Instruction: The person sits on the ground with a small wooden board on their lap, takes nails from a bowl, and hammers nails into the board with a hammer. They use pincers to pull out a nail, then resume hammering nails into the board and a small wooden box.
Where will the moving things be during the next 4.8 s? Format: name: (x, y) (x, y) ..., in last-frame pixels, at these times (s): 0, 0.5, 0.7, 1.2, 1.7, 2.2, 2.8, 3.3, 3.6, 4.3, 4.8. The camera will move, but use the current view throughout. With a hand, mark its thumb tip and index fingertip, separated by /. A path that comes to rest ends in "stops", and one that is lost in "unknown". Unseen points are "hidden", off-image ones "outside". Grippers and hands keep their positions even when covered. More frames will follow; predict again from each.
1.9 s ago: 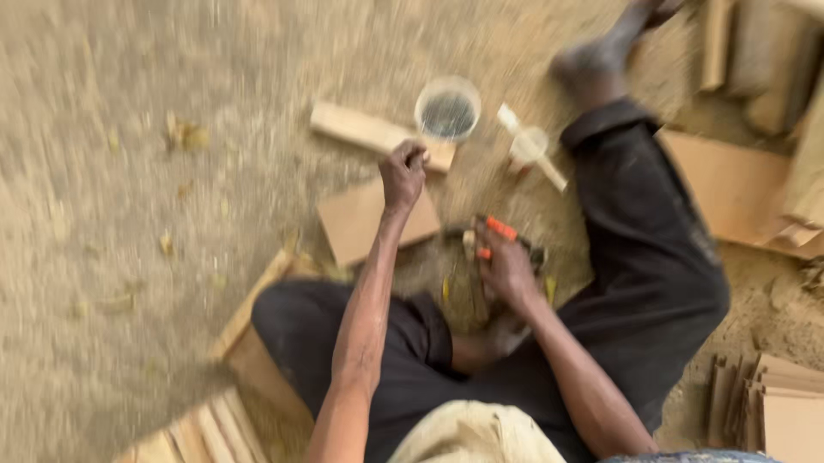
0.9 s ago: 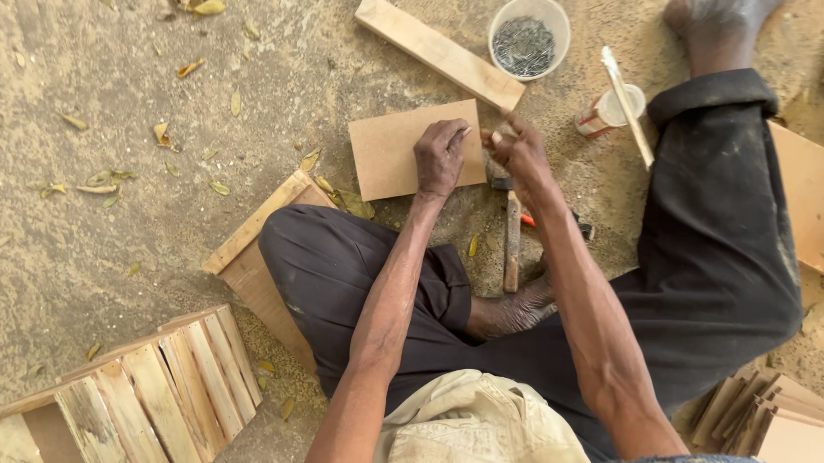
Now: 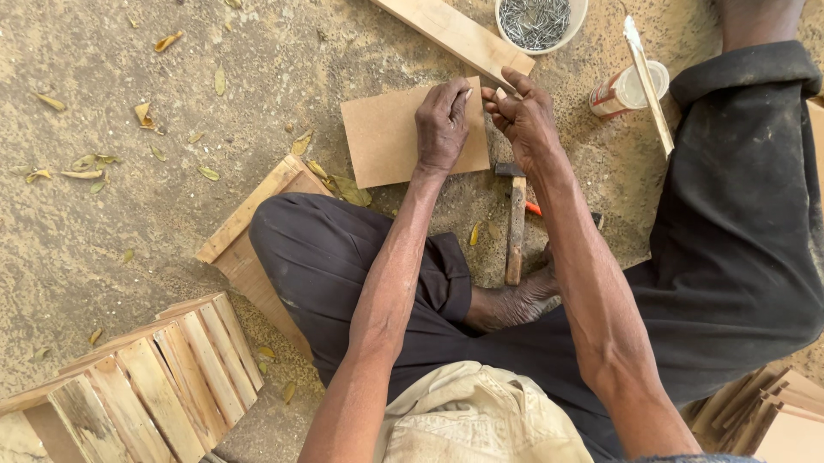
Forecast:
wooden-handled hammer: (518, 202) (518, 202) (518, 202) (518, 200) (525, 189) (509, 116) (507, 116) (515, 114) (499, 115) (496, 111) (498, 119)
left hand: (468, 90)/(466, 80) (473, 92)/(470, 82) (475, 92)/(474, 80) (475, 90)/(473, 72) (473, 91)/(462, 62) (470, 90)/(459, 64) (468, 92)/(460, 69) (488, 121)/(456, 74) (482, 120)/(457, 78) (480, 116)/(457, 78) (488, 110)/(459, 76)
right hand: (497, 96)/(506, 68) (497, 99)/(503, 69) (503, 99)/(511, 65) (516, 218)/(542, 174) (519, 214)/(541, 174) (519, 164)/(522, 124) (516, 167)/(517, 135) (526, 175)/(526, 134) (519, 166)/(512, 130) (516, 166)/(507, 129) (511, 166)/(507, 141)

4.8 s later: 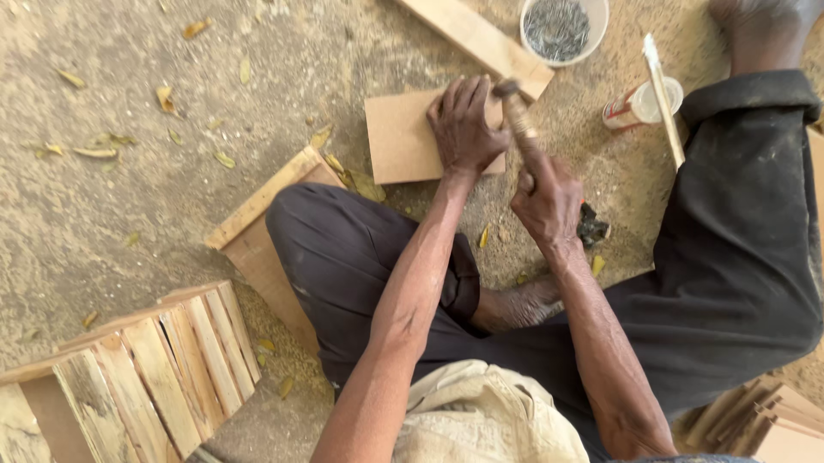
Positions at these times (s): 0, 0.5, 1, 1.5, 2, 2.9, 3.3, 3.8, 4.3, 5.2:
wooden-handled hammer: (520, 123) (538, 125) (530, 121) (520, 125) (526, 123) (564, 170) (567, 190) (571, 187) (565, 191) (538, 239)
left hand: (510, 115)/(485, 80) (502, 124)/(483, 82) (500, 118)/(484, 79) (508, 117)/(484, 80) (512, 113)/(487, 77) (525, 122)/(493, 67) (580, 53)/(593, 35) (592, 20)/(599, 22) (503, 123)/(505, 123) (485, 145)/(486, 141)
right hand: (533, 167)/(531, 143) (540, 169)/(544, 143) (538, 173)/(537, 139) (536, 169)/(530, 134) (538, 169)/(537, 133) (553, 211)/(575, 169) (549, 222)/(583, 185) (549, 219)/(581, 180) (544, 221)/(576, 185) (518, 181)/(538, 146)

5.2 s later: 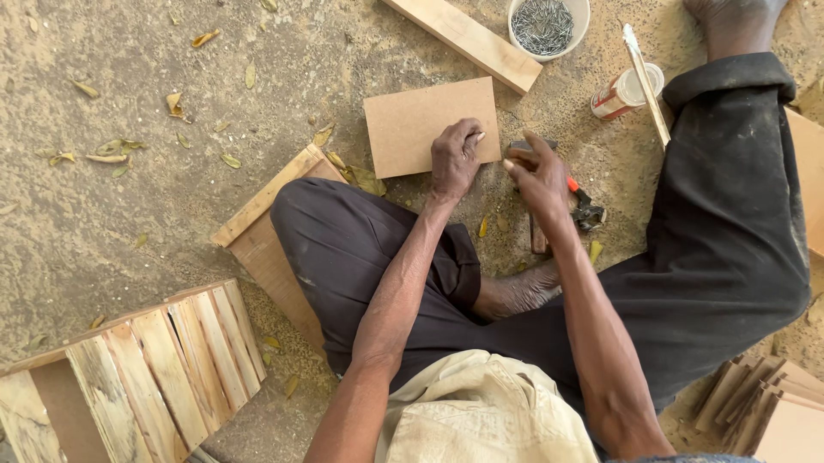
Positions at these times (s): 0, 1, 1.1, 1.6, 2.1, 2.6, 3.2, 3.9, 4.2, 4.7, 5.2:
wooden-handled hammer: (534, 219) (541, 171) (540, 172) (542, 175) (539, 162) (540, 159) (532, 160) (512, 163) (518, 167) stops
small metal nail: (483, 135) (497, 141) (498, 141) (498, 141) (496, 141) (496, 145) hidden hidden hidden hidden hidden
left hand: (479, 132)/(480, 128) (495, 139)/(494, 130) (495, 139)/(493, 130) (496, 140)/(493, 126) (494, 138)/(491, 132) (495, 144)/(489, 135) (492, 153)/(490, 142) (464, 162)/(478, 135) (480, 160)/(479, 133) (466, 163)/(478, 132) (475, 160)/(482, 133)
right hand: (512, 164)/(529, 130) (529, 200)/(550, 163) (531, 209)/(555, 163) (540, 205)/(555, 173) (542, 208)/(561, 163) (544, 203)/(547, 172) (540, 206)/(544, 172) (526, 205)/(525, 172) (527, 209)/(528, 176) stops

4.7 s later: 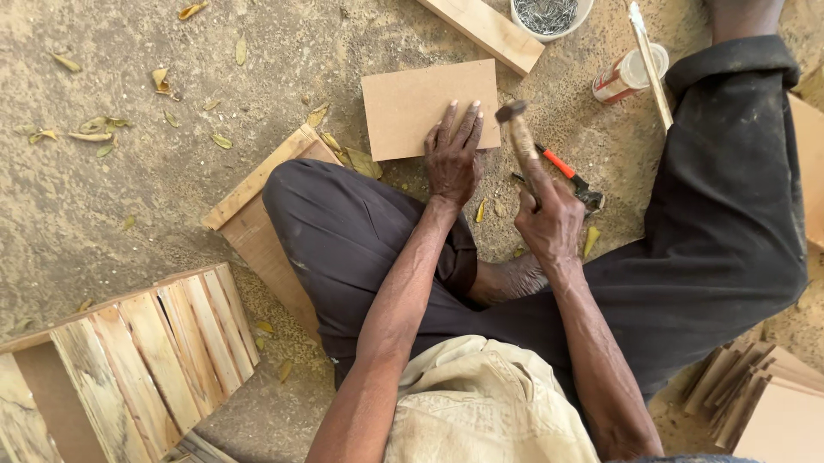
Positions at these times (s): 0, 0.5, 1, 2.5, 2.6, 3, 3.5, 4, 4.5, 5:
wooden-handled hammer: (523, 144) (516, 151) (532, 150) (529, 151) (514, 154) (529, 150) (520, 154) (533, 152) (527, 149) (532, 205)
left hand: (465, 146)/(478, 113) (475, 143)/(482, 113) (476, 145)/(483, 114) (476, 147)/(482, 115) (482, 141)/(483, 113) (474, 149)/(481, 116) (488, 142)/(484, 114) (475, 147)/(481, 112) (484, 145)/(477, 109) (473, 128)/(457, 88)
right hand: (528, 189)/(531, 157) (531, 192)/(528, 164) (534, 190)/(540, 162) (528, 195)/(537, 164) (529, 198)/(528, 167) (532, 193)/(538, 163) (532, 197)/(529, 168) (539, 201)/(543, 168) (539, 195)/(539, 167) (532, 236)/(557, 201)

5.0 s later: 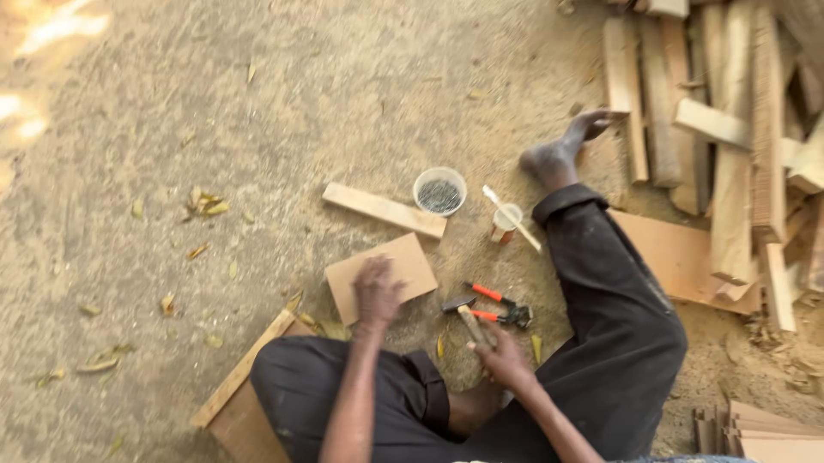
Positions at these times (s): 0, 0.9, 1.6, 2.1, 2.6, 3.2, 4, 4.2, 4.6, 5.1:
left hand: (406, 280)/(388, 257) (359, 288)/(336, 293) (366, 298)/(354, 311) (391, 250)/(387, 238) (448, 195)/(451, 191) (445, 185)/(449, 187) (451, 197)/(458, 191) (452, 189)/(459, 192) (451, 185)/(457, 188) (451, 187)/(454, 183)
right hand: (473, 349)/(483, 316) (406, 288)/(439, 260) (409, 297)/(424, 262) (481, 335)/(475, 312) (489, 319)/(476, 293) (485, 322)/(473, 296) (480, 321)/(472, 295) stops

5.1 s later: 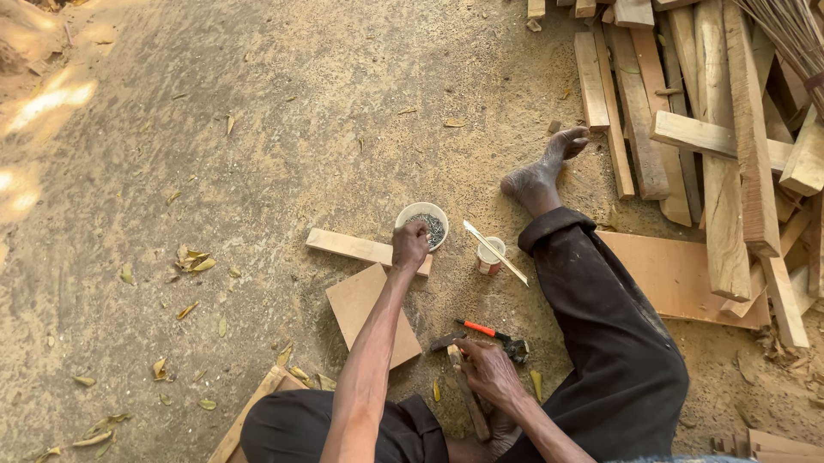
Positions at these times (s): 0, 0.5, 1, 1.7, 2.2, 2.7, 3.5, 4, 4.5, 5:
small rectangular brown board: (372, 320) (372, 320) (372, 320) (364, 321) (366, 322) (362, 324) (353, 322) stops
wooden-handled hammer: (458, 368) (458, 368) (458, 368) (458, 368) (458, 368) (458, 368) (448, 372) (451, 382) (436, 359) (424, 349)
small metal nail: hidden hidden (374, 330) (377, 341) hidden hidden (395, 343) stops
left hand: (427, 228)/(431, 224) (415, 242)/(418, 234) (369, 331)/(368, 328) (374, 339)/(373, 337) (330, 366)/(338, 367) (343, 364)/(343, 364) (394, 340)/(389, 335) (395, 336)/(388, 330) stops
right hand: (464, 365)/(458, 340) (470, 362)/(459, 335) (440, 335)/(428, 308) (410, 342)/(410, 313) (437, 373)/(430, 342) (409, 370)/(408, 326) (458, 393)/(444, 354) (445, 400)/(455, 360) (441, 393)/(445, 351) (437, 379)/(428, 350)

